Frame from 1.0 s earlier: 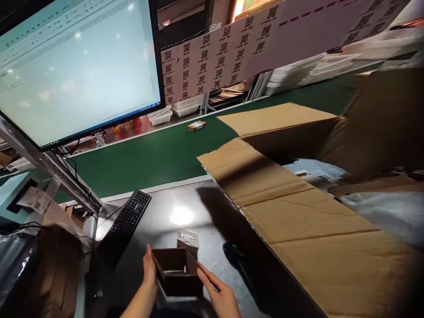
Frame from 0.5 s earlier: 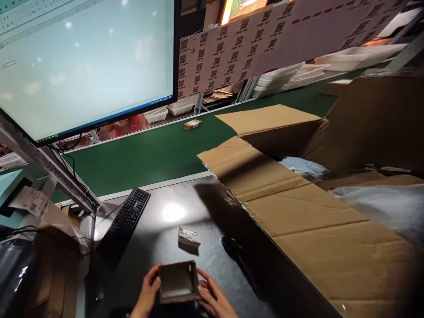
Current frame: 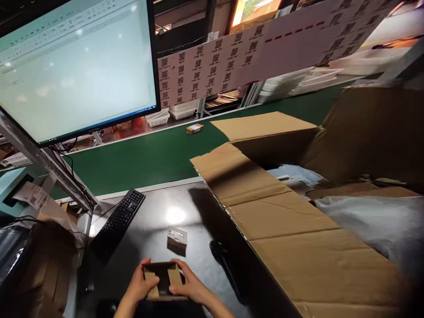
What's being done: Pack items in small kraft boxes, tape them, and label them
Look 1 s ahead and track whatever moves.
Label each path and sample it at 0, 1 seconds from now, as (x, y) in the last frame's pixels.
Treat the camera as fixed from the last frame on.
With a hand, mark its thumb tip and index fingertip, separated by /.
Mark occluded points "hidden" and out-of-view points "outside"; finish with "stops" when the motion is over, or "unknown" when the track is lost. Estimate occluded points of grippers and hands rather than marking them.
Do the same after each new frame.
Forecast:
left hand: (159, 281)/(152, 262) (151, 282)/(151, 279)
right hand: (170, 289)/(169, 262) (173, 281)/(174, 278)

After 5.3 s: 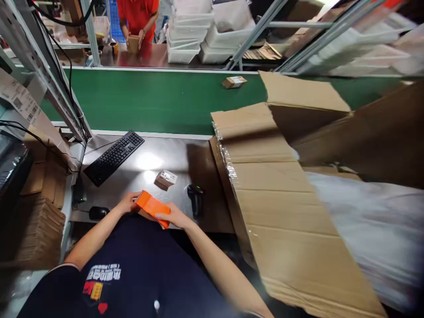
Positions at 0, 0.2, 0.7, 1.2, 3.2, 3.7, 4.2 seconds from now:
small kraft cardboard box: (143, 210) (144, 207) (141, 201) (144, 198) (147, 199) (146, 200) (142, 195)
orange tape dispenser: (154, 208) (155, 209) (157, 208) (161, 208) (172, 221) (170, 222) (177, 213)
left hand: (145, 204)/(147, 199) (141, 195)/(143, 193) (137, 196)/(137, 200) (133, 189)/(132, 193) (147, 214)/(151, 197) (147, 215)/(159, 210) (159, 210)/(161, 214)
right hand: (155, 215)/(159, 220) (156, 216)/(161, 221) (156, 216)/(160, 219) (159, 214)/(167, 220) (175, 228)/(180, 232) (172, 228)/(177, 229) (172, 216)/(175, 216)

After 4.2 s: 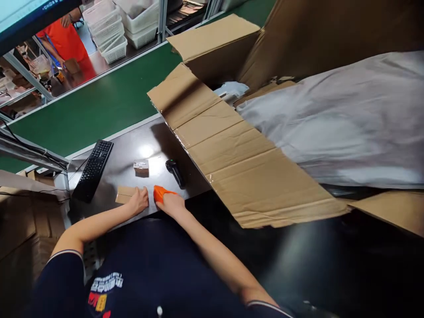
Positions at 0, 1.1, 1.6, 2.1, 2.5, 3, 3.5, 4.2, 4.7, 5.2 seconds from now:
small product carton with white barcode label: (141, 169) (121, 199) (121, 199) (117, 201) (118, 197) (119, 192) stops
orange tape dispenser: (164, 196) (167, 188) stops
left hand: (146, 201)/(150, 204) (126, 210)/(119, 193) (126, 211)/(119, 194) (127, 211)/(122, 194) (126, 210)/(123, 192) (119, 204)/(119, 191) (131, 200)/(135, 195) (125, 200)/(126, 200) (124, 200)/(123, 191) (121, 198)/(123, 191)
right hand: (158, 201)/(162, 199) (131, 202)/(125, 196) (129, 206)/(131, 206) (127, 205)/(122, 201) (138, 200)/(134, 198) (144, 193)/(142, 187) (137, 194)/(134, 190) (135, 193)/(133, 188) (133, 198)/(133, 190) (133, 199)/(135, 190)

